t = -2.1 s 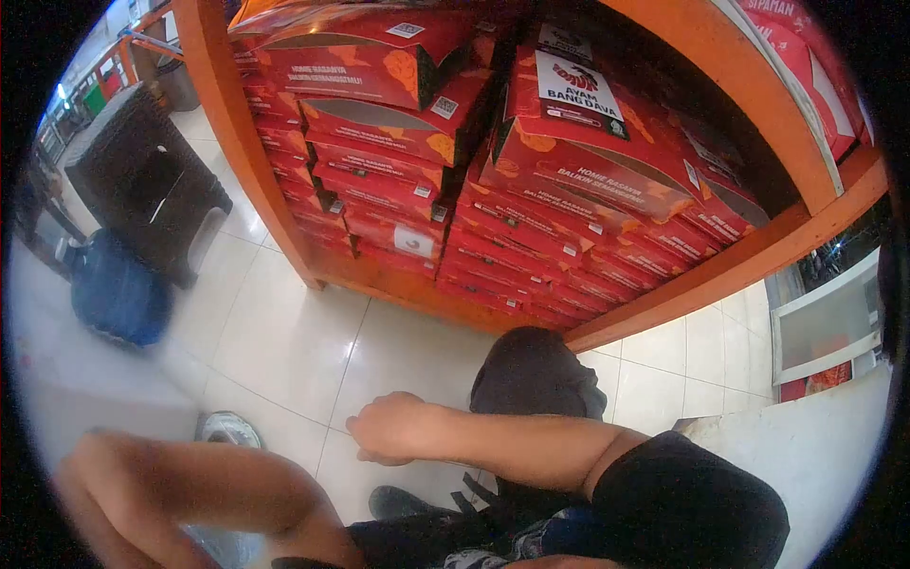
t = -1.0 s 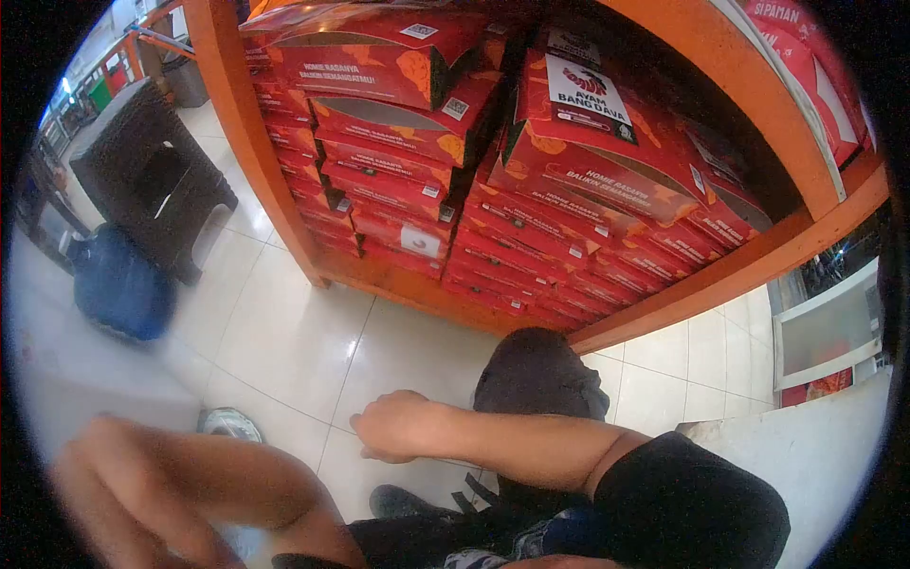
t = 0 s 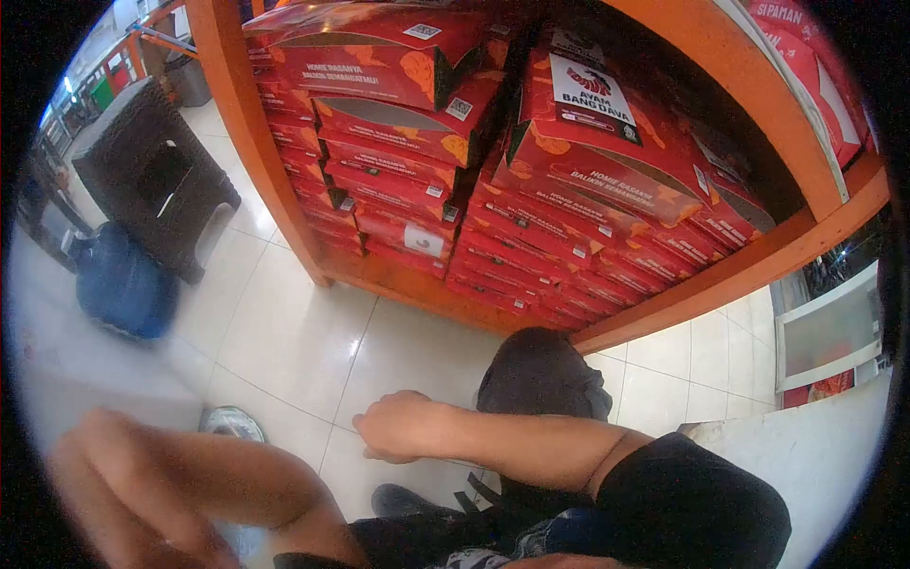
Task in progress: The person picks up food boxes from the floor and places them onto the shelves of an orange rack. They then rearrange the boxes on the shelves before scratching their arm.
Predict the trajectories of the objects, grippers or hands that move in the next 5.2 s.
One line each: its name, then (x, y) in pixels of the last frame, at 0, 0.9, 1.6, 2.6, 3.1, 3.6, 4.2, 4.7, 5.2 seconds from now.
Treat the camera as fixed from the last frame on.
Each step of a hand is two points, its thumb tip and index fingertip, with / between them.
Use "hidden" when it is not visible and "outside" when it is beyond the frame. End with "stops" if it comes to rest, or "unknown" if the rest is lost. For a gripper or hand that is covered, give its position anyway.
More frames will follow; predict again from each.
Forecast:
red food box with white label: (604, 122) (604, 122) (605, 124) (585, 103) stops
right hand: (374, 455)/(384, 436) (371, 451)/(384, 435) (369, 443)/(362, 430) (370, 443)/(372, 433) (377, 457)/(383, 434) stops

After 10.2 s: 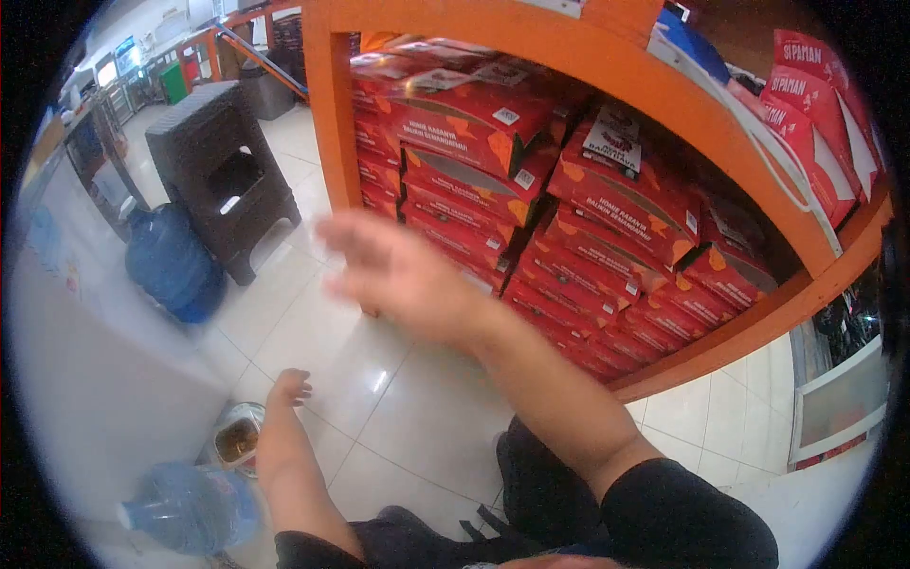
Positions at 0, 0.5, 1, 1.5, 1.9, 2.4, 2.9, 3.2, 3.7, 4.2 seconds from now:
right hand: (331, 294)/(321, 235) (427, 141)/(442, 104) (442, 143)/(446, 111) (336, 264)/(333, 221) (282, 517)/(261, 476) outside (287, 475)/(271, 456) (297, 469)/(298, 462) (293, 458)/(301, 452) (287, 462)/(293, 453)

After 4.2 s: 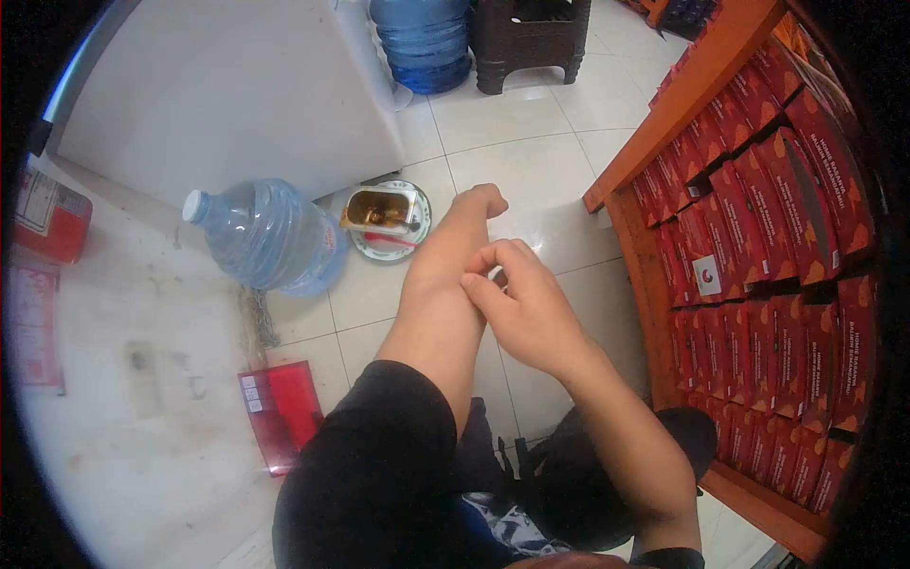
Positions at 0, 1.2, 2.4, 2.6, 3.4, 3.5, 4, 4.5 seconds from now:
left hand: (495, 208)/(491, 211) (534, 194)/(531, 195) (529, 204)/(520, 203) (516, 212)/(503, 218) (512, 209)/(504, 209) stops
right hand: (471, 278)/(479, 273) (456, 322)/(444, 286) (394, 464)/(390, 401) (387, 453)/(386, 400) stops

